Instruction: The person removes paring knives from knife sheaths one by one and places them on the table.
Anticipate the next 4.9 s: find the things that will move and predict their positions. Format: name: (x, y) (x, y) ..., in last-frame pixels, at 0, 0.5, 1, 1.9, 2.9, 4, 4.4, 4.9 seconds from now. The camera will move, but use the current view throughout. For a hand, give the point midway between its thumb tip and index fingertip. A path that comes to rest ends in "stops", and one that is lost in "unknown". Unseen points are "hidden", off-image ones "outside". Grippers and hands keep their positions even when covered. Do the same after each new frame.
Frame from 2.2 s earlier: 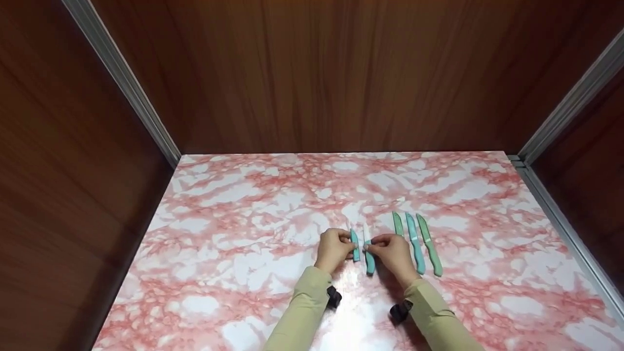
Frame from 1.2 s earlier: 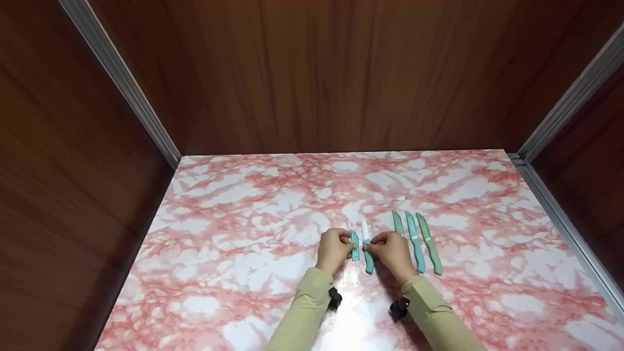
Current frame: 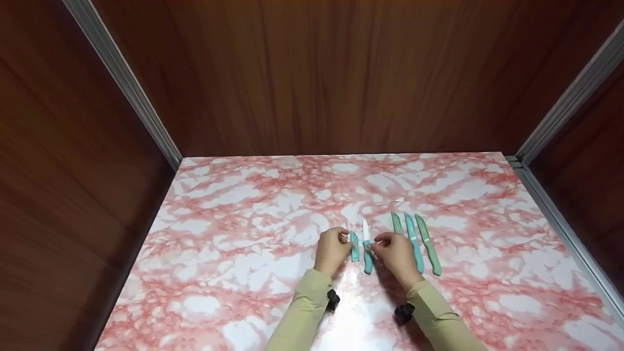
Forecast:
left hand: (356, 234) (357, 229) (358, 223) (380, 224) (403, 229) (405, 233) stops
right hand: (376, 240) (379, 240) (378, 243) (389, 254) (401, 258) stops

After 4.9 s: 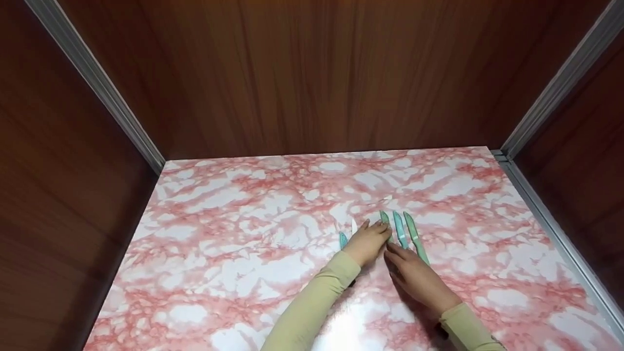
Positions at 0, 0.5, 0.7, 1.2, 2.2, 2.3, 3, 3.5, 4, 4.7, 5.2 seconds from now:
green knife sheath: (385, 219) (385, 219) (385, 219) (385, 219) (386, 218) (386, 218) (385, 217) (385, 215) (390, 223) (391, 235) (390, 239)
left hand: (392, 234) (392, 233) (392, 235) (391, 235) (393, 232) (393, 232) (399, 228) (402, 224) (400, 225) (395, 231) (392, 235)
right hand: (390, 256) (390, 256) (390, 257) (390, 256) (394, 254) (394, 254) (399, 247) (403, 246) (405, 246) (408, 251) (413, 251)

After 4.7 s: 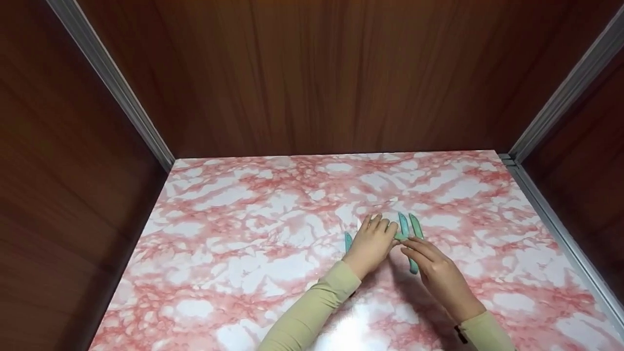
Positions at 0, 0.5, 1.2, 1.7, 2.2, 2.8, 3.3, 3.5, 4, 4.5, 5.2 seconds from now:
green paring knife with white blade: (403, 239) (402, 242) (396, 247) (394, 249) (391, 252) (384, 257) (379, 262) (377, 263) (374, 268) stops
green knife sheath: (397, 236) (395, 240) (389, 246) (386, 248) (383, 252) (378, 257) (373, 262) (371, 264) (367, 268) (366, 270) (363, 271)
left hand: (401, 232) (398, 235) (392, 246) (389, 249) (387, 251) (386, 257) (382, 262) (381, 262) (377, 265) stops
right hand: (413, 252) (419, 252) (413, 252) (410, 254) (401, 254) (392, 255) (388, 258) (386, 260) (382, 264) stops

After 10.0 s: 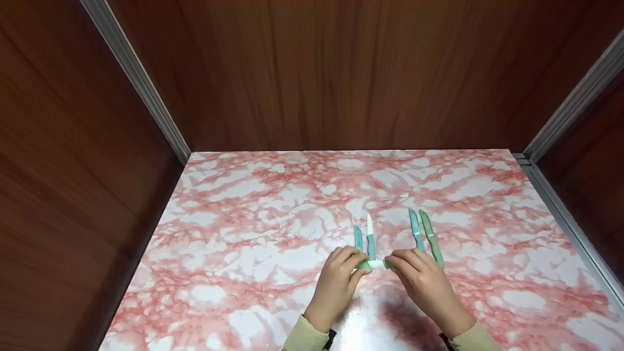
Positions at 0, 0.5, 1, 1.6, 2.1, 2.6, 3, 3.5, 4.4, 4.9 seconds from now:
green paring knife with white blade: (385, 264) (386, 264) (387, 265) (388, 266) (391, 264) stops
green knife sheath: (363, 264) (361, 265) (360, 266) (359, 267) (356, 265) (352, 264) (351, 263) (349, 264) (346, 260) (344, 261)
left hand: (375, 261) (373, 262) (374, 262) (374, 264) (371, 263) (366, 262) (366, 261) (363, 262) (356, 254) (352, 257)
right hand: (392, 260) (393, 261) (394, 261) (394, 262) (398, 262) (399, 263) (400, 260) (405, 262) (402, 262) (397, 261)

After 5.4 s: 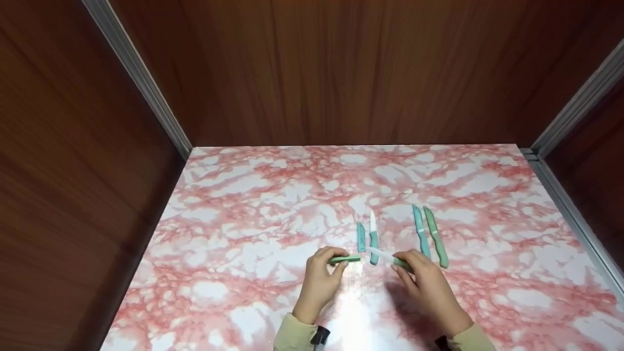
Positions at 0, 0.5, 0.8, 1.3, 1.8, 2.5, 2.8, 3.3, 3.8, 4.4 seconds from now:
green paring knife with white blade: (395, 260) (390, 260) (388, 258) (385, 258) (378, 260) (370, 260) (369, 258) (364, 256) (360, 253) (355, 254)
left hand: (355, 256) (355, 258) (353, 256) (353, 258) (353, 258) (351, 250) (349, 247) (347, 245) (346, 240) (341, 239)
right hand: (397, 260) (392, 259) (390, 258) (385, 257) (378, 256) (371, 253) (369, 250) (366, 244) (362, 243) (357, 243)

